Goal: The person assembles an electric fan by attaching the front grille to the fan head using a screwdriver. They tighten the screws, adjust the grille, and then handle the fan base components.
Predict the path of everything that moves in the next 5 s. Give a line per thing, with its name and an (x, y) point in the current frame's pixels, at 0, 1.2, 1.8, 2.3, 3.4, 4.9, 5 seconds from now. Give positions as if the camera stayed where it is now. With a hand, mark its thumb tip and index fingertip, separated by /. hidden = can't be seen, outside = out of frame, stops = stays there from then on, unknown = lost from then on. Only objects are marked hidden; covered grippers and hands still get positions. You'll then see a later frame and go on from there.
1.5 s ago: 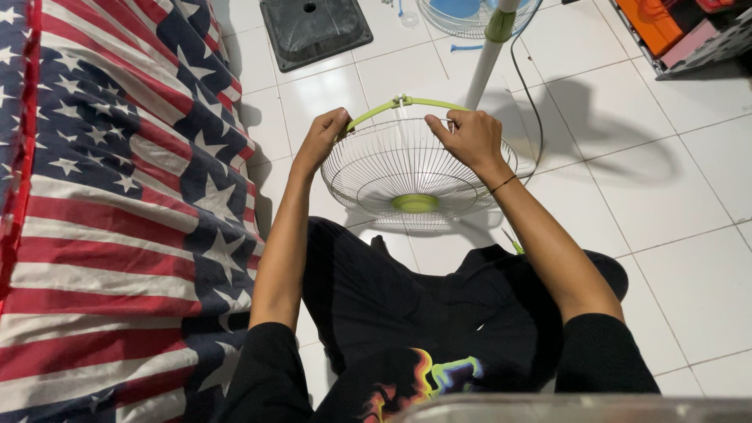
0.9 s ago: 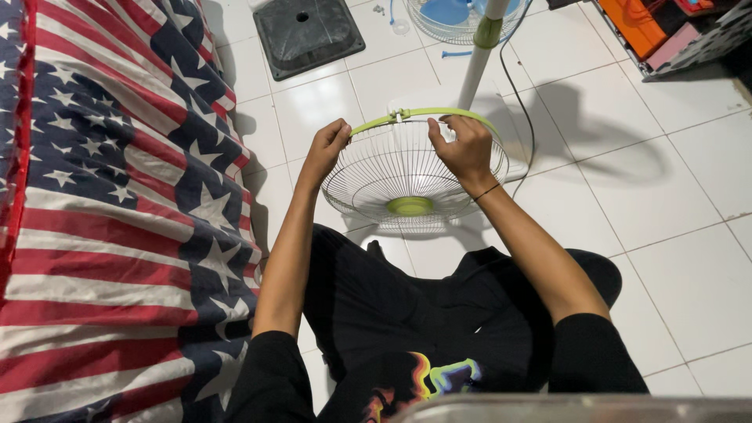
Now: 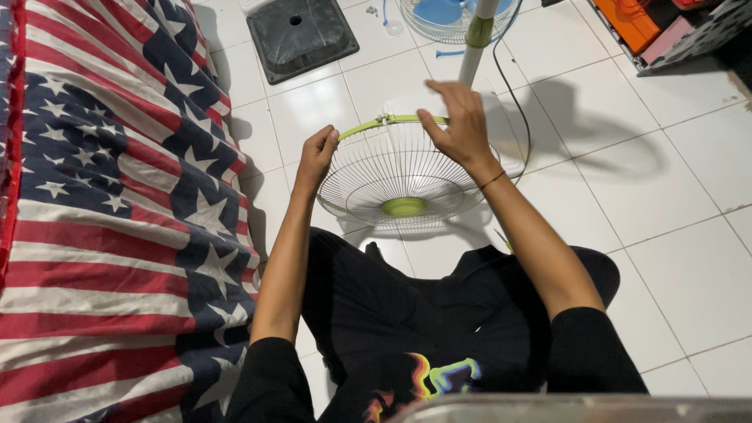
left hand: (336, 132)/(329, 149) (360, 119)/(350, 133) (351, 118)/(342, 133) (352, 119)/(342, 135) (355, 120)/(346, 135) (388, 127)/(381, 124) (389, 127)/(382, 124)
right hand: (423, 113)/(429, 89) (450, 125)/(447, 132) (484, 167)/(478, 157) (482, 179)/(476, 170) (485, 169)/(476, 158) (424, 127)/(433, 136) (423, 127)/(432, 138)

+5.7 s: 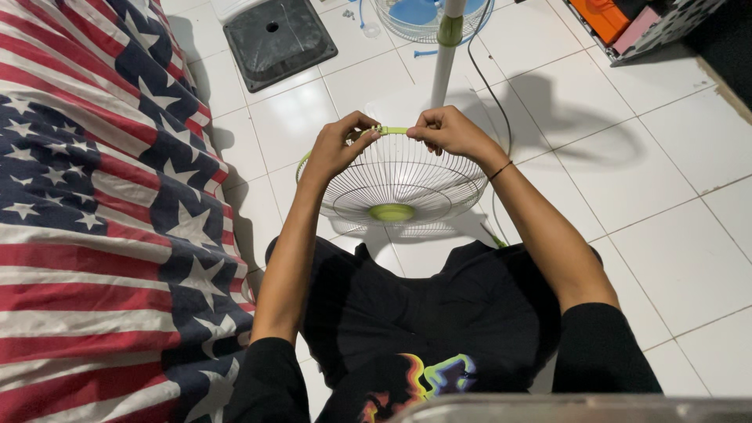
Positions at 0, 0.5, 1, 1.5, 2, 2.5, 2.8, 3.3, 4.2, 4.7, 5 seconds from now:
green-handled screwdriver: (497, 241) (497, 241) (488, 238) (496, 202) (452, 114) (422, 139) (419, 139) (419, 139) (424, 139) stops
left hand: (380, 135)/(373, 124) (377, 131)/(376, 123) (375, 129)/(373, 122) (375, 133)/(374, 123) (381, 138)/(379, 131) (381, 143)/(379, 136) (380, 142)/(380, 135) (382, 144)/(380, 131) (384, 147)/(366, 144) stops
right hand: (408, 132)/(419, 142) (496, 108)/(494, 112) (494, 235)/(492, 232) (498, 177)/(503, 187) (454, 119)/(454, 112) (434, 148)/(428, 134) (433, 150)/(425, 135) (434, 146)/(422, 129) (436, 150)/(427, 119) (435, 141)/(431, 125) (439, 137)/(443, 127)

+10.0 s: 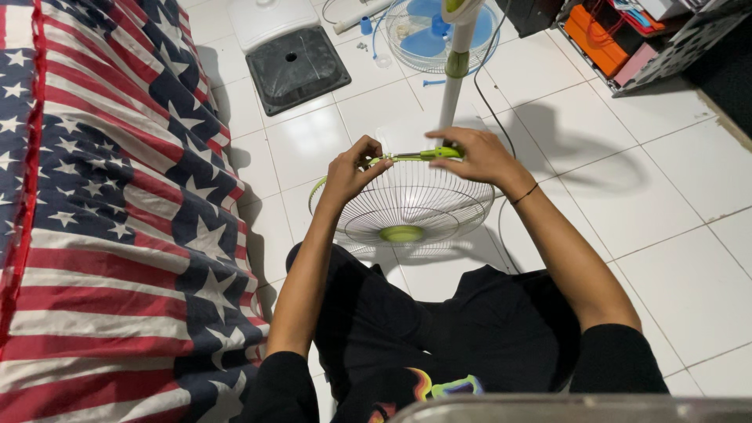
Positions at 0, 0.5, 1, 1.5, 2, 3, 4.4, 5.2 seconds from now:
green-handled screwdriver: (430, 154) (430, 153) (431, 154) (430, 153) (427, 150) (447, 146) (499, 243) (499, 243)
left hand: (393, 163)/(377, 158) (392, 163)/(377, 158) (393, 164)/(378, 158) (393, 164)/(378, 157) (394, 164)/(379, 158) (387, 159)/(374, 148) (366, 150)/(363, 145) (310, 177)/(314, 190)
right hand: (434, 162)/(433, 142) (434, 165)/(440, 144) (436, 163)/(435, 145) (436, 163)/(437, 140) (435, 154)/(435, 142) (449, 155)/(457, 143) (487, 168)/(489, 161) (475, 166)/(474, 176)

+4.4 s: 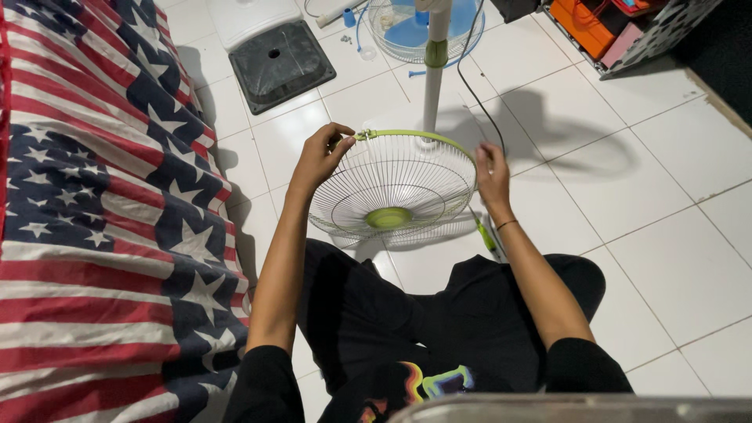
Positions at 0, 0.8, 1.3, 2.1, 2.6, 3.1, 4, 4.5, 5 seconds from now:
white wire fan grille with green rim: (390, 186) (390, 189) (372, 162) outside outside hidden hidden hidden hidden
left hand: (354, 140)/(351, 134) (298, 169)/(304, 183) (258, 153)/(269, 166) outside outside unknown
right hand: (479, 152)/(481, 145) (467, 151)/(467, 161) (473, 118)/(470, 133) outside outside unknown

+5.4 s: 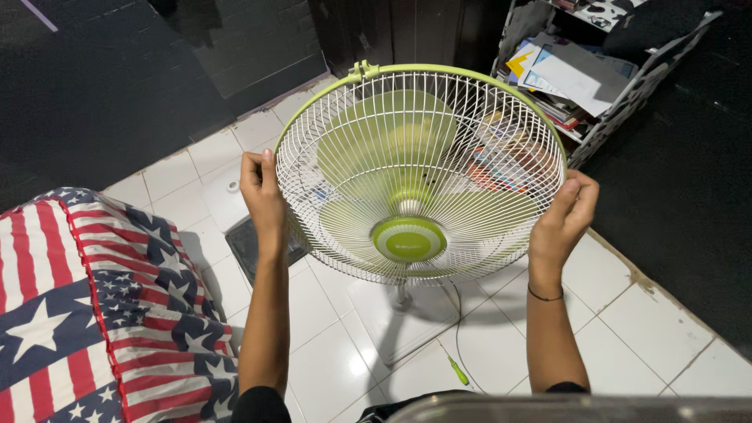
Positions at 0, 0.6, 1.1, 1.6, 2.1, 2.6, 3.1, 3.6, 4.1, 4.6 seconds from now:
white wire fan grille with green rim: (419, 175) (413, 175) (400, 168) (411, 155) (408, 153) (405, 154) (408, 156) (404, 160) (408, 171) (409, 172)
left hand: (266, 151)/(273, 172) (256, 186)/(266, 178) (320, 259)/(320, 246) (388, 263)/(382, 248) (389, 264)/(381, 248) (387, 260)/(380, 250) (388, 263)/(381, 249) (350, 261)/(351, 247) (307, 238)/(305, 226) (303, 239)/(300, 231)
right hand: (573, 182)/(562, 178) (578, 200)/(563, 185) (495, 259)/(502, 240) (439, 260)/(445, 244) (437, 261)/(445, 244) (433, 261)/(443, 245) (437, 268)/(444, 247) (471, 258)/(476, 236) (513, 241)/(520, 224) (520, 241)/(525, 229)

